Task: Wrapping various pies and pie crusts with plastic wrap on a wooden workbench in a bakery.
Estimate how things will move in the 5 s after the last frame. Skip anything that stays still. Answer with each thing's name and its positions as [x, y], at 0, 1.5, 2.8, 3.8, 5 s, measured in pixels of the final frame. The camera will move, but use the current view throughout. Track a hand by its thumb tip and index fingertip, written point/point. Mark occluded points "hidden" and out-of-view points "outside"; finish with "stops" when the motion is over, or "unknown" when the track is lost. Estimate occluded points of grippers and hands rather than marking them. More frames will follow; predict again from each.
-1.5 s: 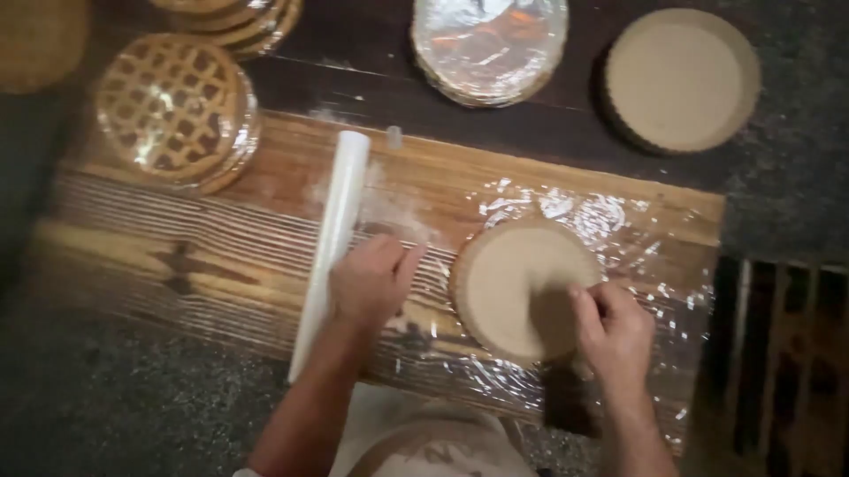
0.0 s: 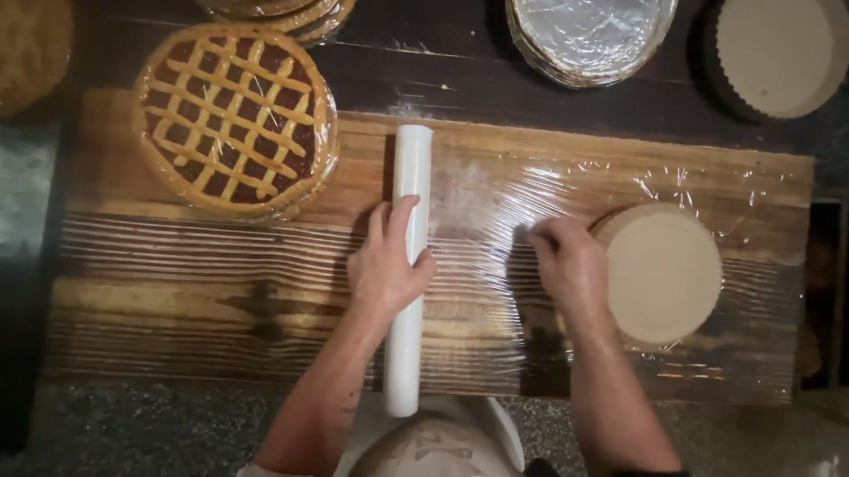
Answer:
roll of plastic wrap: [407, 270] [389, 260] [382, 253] [381, 232] [381, 232]
razor blade: [524, 233] hidden [469, 119] stops
left hand: [425, 258]/[415, 195] [413, 256]/[400, 193] [398, 262]/[372, 195] [439, 180]/[465, 155] [667, 163]/[662, 158]
right hand: [530, 241]/[532, 231] [469, 246]/[481, 262] [540, 180]/[513, 155] [501, 419]/[508, 454] [697, 419]/[717, 414]

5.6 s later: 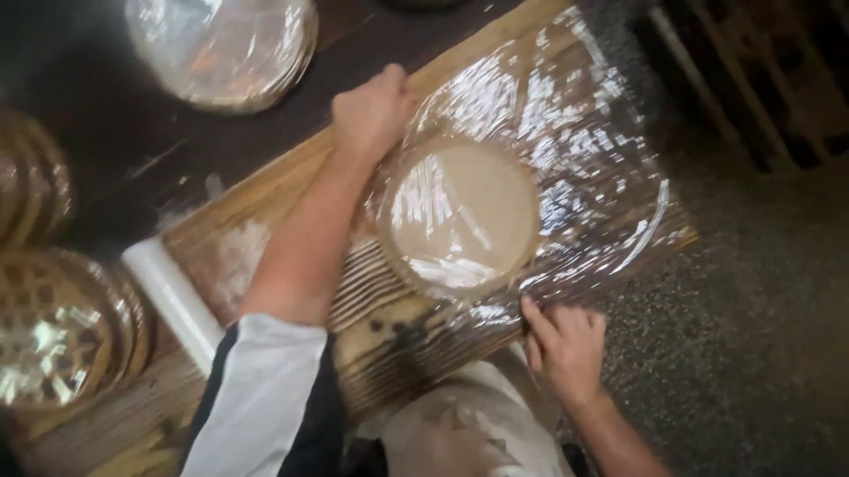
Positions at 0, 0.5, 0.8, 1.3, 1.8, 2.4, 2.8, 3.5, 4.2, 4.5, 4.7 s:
sheet of plastic wrap: [524, 192] [554, 179] [542, 167] [510, 214] [461, 225] [455, 221] [457, 214] [459, 231] [448, 226] [452, 232] [459, 233]
left hand: [403, 92]/[393, 96] [565, 17]/[561, 6] outside [604, 102]/[596, 79] [367, 154]/[363, 160] [406, 199]/[404, 181] [471, 205]/[460, 169] [434, 139]/[437, 135] [366, 165]/[368, 157] [399, 158]/[408, 134] [430, 180]/[431, 157]
right hand: [532, 326]/[524, 299] [684, 210]/[681, 197] [722, 209]/[713, 192] [718, 243]/[706, 230] [494, 342]/[476, 328] [538, 123]/[532, 91] [472, 66]/[476, 68] [450, 203]/[429, 182] [455, 202]/[423, 172] [453, 205]/[421, 175] [458, 206]/[428, 181]

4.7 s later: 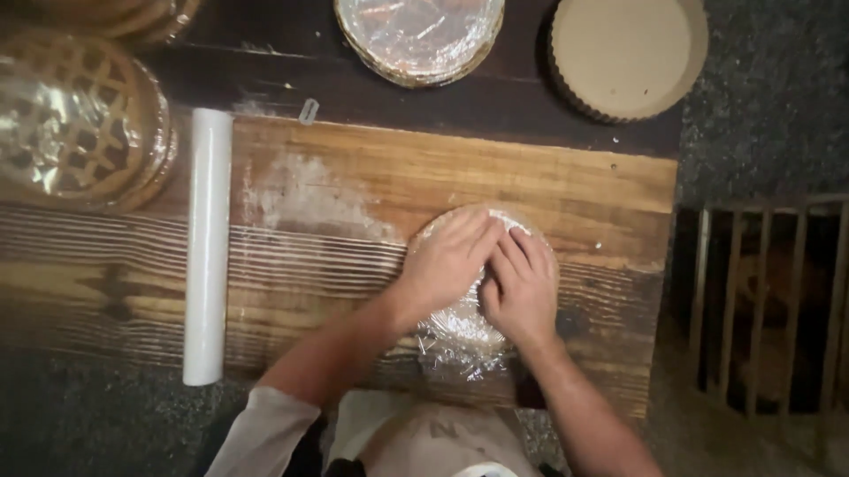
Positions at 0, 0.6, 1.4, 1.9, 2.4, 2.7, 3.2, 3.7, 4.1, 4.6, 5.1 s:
brown-filled lattice pie: [480, 278] [480, 278] [480, 278] [480, 278] [481, 276] [478, 271] [578, 308] [166, 279] [72, 290] [105, 287] [105, 287]
sheet of plastic wrap: [475, 291] [480, 288] [481, 277] [484, 269] [481, 276] [478, 272] [578, 312] [151, 286] [52, 296] [87, 289] [87, 289]
red jam lattice pie: [64, 117] [64, 117] [64, 117] [64, 117] [64, 117] [64, 117] [64, 117] [64, 117] [64, 117] [64, 117] [109, 111]
left hand: [491, 242]/[503, 225] [492, 348]/[500, 263] [467, 296]/[502, 267] [486, 344]/[468, 331] [486, 310]/[488, 236] [448, 261]/[412, 226] [525, 343]/[493, 239] [54, 366]/[57, 326] outside/[12, 326] [1, 360]/outside outside/[10, 156]
right hand: [493, 273]/[484, 239] [519, 372]/[518, 381] [495, 271]/[483, 270] [502, 272]/[493, 264] [459, 327]/[515, 262] [484, 298]/[540, 253] [527, 291]/[516, 227] [253, 272]/[213, 288] [263, 234]/[255, 251] [175, 199]/[196, 174] [123, 84]/[145, 73]

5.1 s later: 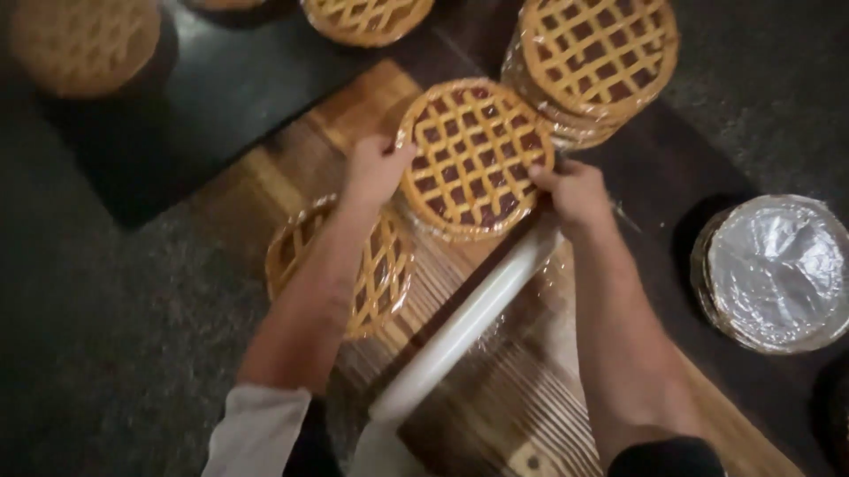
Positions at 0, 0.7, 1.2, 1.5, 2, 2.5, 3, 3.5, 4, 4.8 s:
roll of plastic wrap: [467, 325] [467, 325] [467, 325] [467, 325] [479, 337] [463, 340] [597, 467] outside outside outside
red jam lattice pie: [475, 155] outside [622, 38] stops
left hand: [424, 151]/[414, 155] outside [387, 105]/[373, 77] [356, 408]/[348, 385] [413, 440]/[391, 402] [441, 458]/[442, 442] outside outside outside [574, 474]/[574, 440]
right hand: [529, 167]/[539, 163] [723, 3]/[726, 4] [630, 173]/[631, 172] [592, 250]/[579, 214] [576, 278]/[574, 253] [579, 312]/[578, 268] [728, 448]/[728, 440] outside outside outside

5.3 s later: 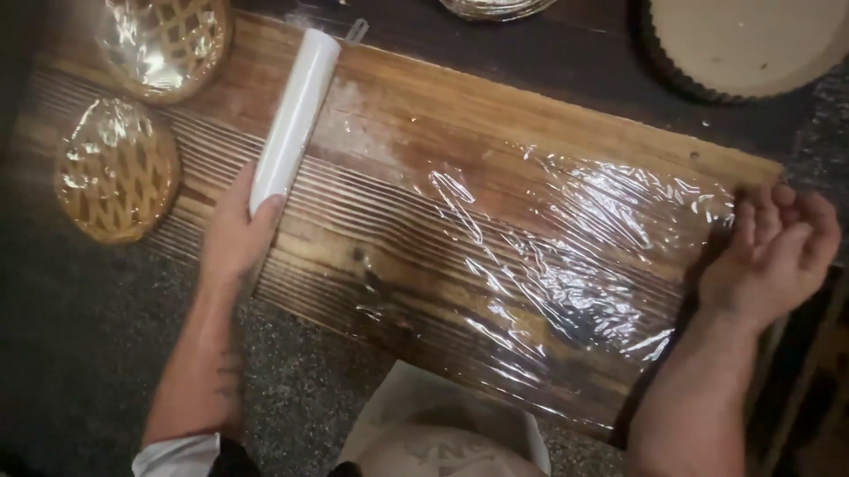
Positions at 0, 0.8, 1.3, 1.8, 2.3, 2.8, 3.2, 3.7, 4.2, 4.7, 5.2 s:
roll of plastic wrap: [276, 162] [263, 171] [254, 180] stops
brown-filled lattice pie: [117, 171] [117, 171] [117, 171] [117, 171] [117, 171] [117, 171] [190, 65] [176, 26] [114, 24] stops
sheet of plastic wrap: [117, 171] [117, 171] [117, 171] [117, 171] [117, 171] [117, 171] [187, 64] [174, 26] [114, 24] stops
red jam lattice pie: [162, 37] [162, 37] [162, 37] [178, 21] outside outside stops
brown-filled lattice pie: outside outside outside outside outside outside outside outside outside [65, 66] outside
foil pie pan: hidden hidden hidden hidden hidden hidden hidden hidden outside [44, 68] outside
left hand: [276, 197]/[261, 160] [264, 199]/[239, 170] [53, 73]/[45, 66] [58, 21]/[76, 26] outside [35, 185]/[52, 201] [95, 77]/[116, 76] [64, 161]/[67, 146] outside outside/[7, 48] outside
right hand: [802, 219]/[803, 200] outside [252, 102]/[277, 62] [222, 10]/[255, 5] outside [148, 2]/outside [155, 13]/[211, 12] outside outside [71, 74]/[94, 64] outside

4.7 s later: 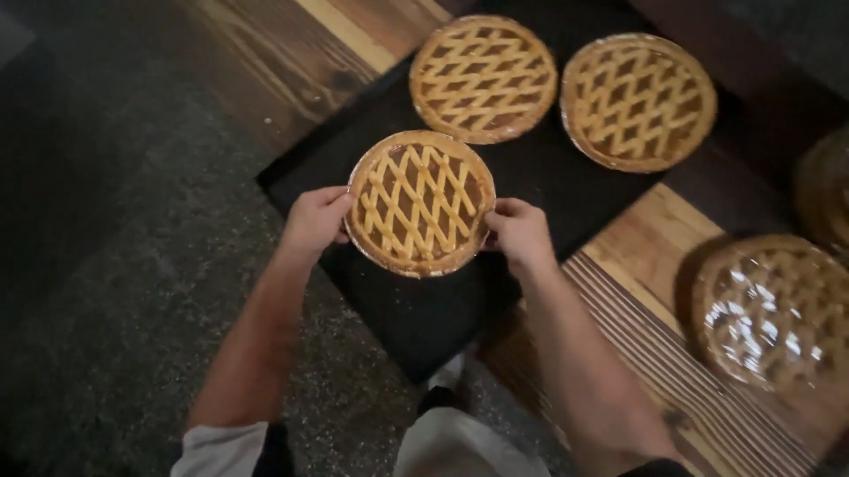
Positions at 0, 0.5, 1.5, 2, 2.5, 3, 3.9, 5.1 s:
brown-filled lattice pie: [421, 203] [529, 238] hidden hidden hidden [707, 335] stops
foil pie pan: [421, 208] [527, 208] [734, 311] [721, 311] [776, 317] [835, 116] [692, 99] [692, 99]
round cardboard base: hidden hidden hidden hidden outside outside outside [822, 291]
left hand: [350, 195]/[351, 189] [479, 266]/[480, 237] [763, 357]/[801, 327] [784, 352]/[820, 314] outside [831, 99]/[839, 68] [723, 77]/[712, 36] [829, 303]/[779, 266]
right hand: [485, 213]/[488, 202] [744, 225]/[715, 231] [807, 293]/[807, 276] [804, 286]/[789, 285] outside outside [828, 112]/[827, 132] outside

